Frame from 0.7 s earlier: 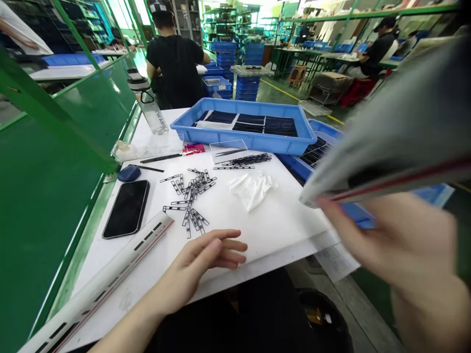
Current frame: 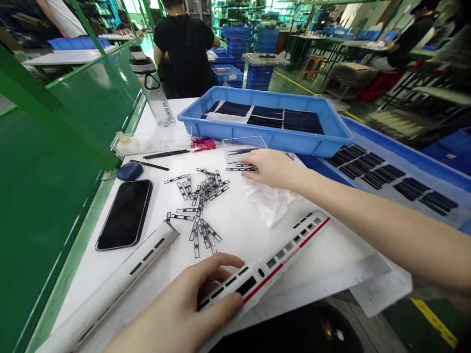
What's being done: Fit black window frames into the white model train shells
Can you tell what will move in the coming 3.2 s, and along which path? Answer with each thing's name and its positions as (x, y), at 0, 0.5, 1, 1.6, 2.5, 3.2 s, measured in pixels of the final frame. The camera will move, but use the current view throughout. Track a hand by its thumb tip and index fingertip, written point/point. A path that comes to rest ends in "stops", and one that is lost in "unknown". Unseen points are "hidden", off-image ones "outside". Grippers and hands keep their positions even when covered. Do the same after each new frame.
white model train shell with red stripe: (265, 267) (265, 278) (267, 284) (256, 306) (263, 273) (265, 275)
long black window frame strip: (241, 168) (256, 204) (282, 273) (294, 272) (275, 240) (280, 251)
left hand: (242, 293)/(242, 265) (224, 312)/(249, 279) (263, 298)/(259, 275) (282, 291)/(279, 287) (258, 288)/(257, 277) (259, 296)/(254, 281)
right hand: (245, 173)/(243, 169) (241, 137)/(235, 140) (291, 273)/(293, 276) (282, 280)/(293, 277) (257, 272)/(263, 243) (285, 234)/(291, 216)

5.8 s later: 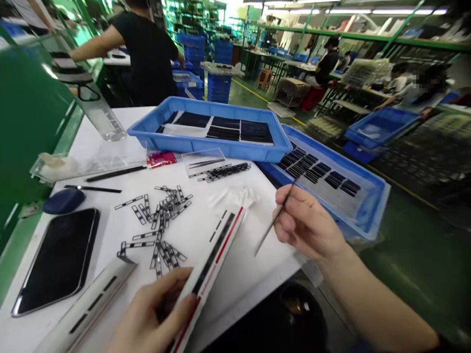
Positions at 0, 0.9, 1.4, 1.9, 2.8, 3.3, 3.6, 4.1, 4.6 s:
white model train shell with red stripe: (210, 270) (207, 299) (206, 316) (200, 330) (207, 303) (225, 290) (233, 284) (227, 298) (217, 322)
long black window frame strip: (218, 247) (227, 255) (236, 275) hidden hidden hidden hidden hidden hidden
dark tinted window strip: (276, 216) (259, 253) (242, 271) (223, 291) (232, 262) (235, 273) (240, 271) (236, 276) (229, 289)
left hand: (199, 292)/(202, 278) (209, 295)/(212, 277) (201, 326)/(221, 280) (204, 326)/(228, 285) (207, 313)/(212, 270) (212, 321)/(212, 279) unknown
right hand: (284, 202)/(274, 206) (266, 241)/(259, 232) unknown

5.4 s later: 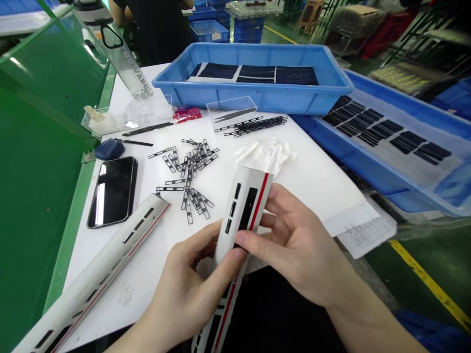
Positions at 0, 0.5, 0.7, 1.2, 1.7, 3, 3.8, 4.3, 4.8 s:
white model train shell with red stripe: (232, 255) (233, 255) (237, 252) (239, 243) (246, 231) (236, 227) (205, 263) (219, 256) (245, 293)
dark tinted window strip: (243, 227) (241, 220) (244, 213) (247, 208) (249, 200) (239, 196) (234, 215) (248, 213) hidden
left hand: (250, 246)/(250, 224) (250, 246)/(245, 213) (242, 249)/(243, 210) (246, 263)/(239, 202) (241, 264)/(241, 210) (239, 272)/(235, 205) (210, 232)/(235, 243) (217, 248)/(237, 238) (258, 278)/(258, 226)
right hand: (234, 247)/(236, 200) (234, 225)/(235, 196) (238, 221)/(235, 191) (239, 215)/(238, 195) (229, 235)/(232, 200) (220, 265)/(220, 224) (234, 245)/(242, 268) (254, 232)/(250, 231) (253, 322)/(255, 314)

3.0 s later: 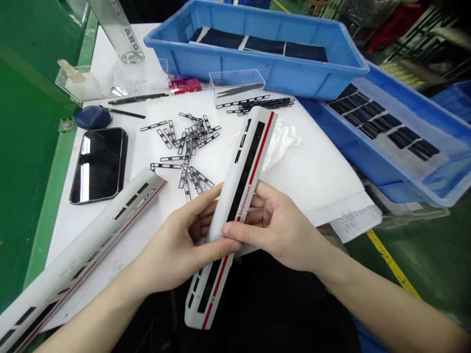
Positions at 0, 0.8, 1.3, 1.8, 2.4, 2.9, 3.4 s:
white model train shell with red stripe: (232, 211) (199, 244) (213, 237) (238, 271) (224, 289) (232, 308) (230, 315)
dark tinted window strip: (246, 172) (240, 191) (257, 188) hidden hidden hidden hidden
left hand: (241, 249)/(239, 182) (213, 207)/(237, 222) (222, 223)/(240, 216) (273, 251)/(278, 195) (266, 273)/(271, 238) (253, 291)/(243, 245) (243, 292)/(236, 257)
right hand: (223, 241)/(223, 200) (243, 219)/(250, 243) (267, 206)/(263, 204) (266, 296)/(267, 288) (273, 326)/(257, 313) (294, 301)/(320, 348) (279, 314)/outside

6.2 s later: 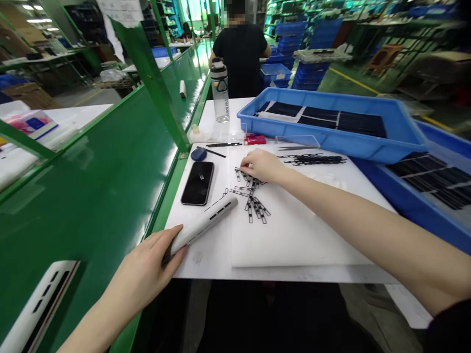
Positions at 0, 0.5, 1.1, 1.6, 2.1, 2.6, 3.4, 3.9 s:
white model train shell with red stripe: (193, 231) (258, 246) (277, 238) (277, 244) (280, 243) (286, 247) (303, 235) (299, 232)
long black window frame strip: hidden (292, 157) (307, 156) (316, 180) (333, 220) (328, 226) (328, 213) (322, 205)
left hand: (185, 246)/(182, 227) (260, 247)/(258, 233) (294, 235)/(297, 237) (282, 240)/(300, 230) (285, 242)/(306, 230) (298, 252)/(303, 236) (295, 245)/(302, 230) (293, 238)/(302, 219)
right hand: (239, 168)/(239, 162) (303, 164)/(303, 158) (304, 157)/(305, 157) unknown

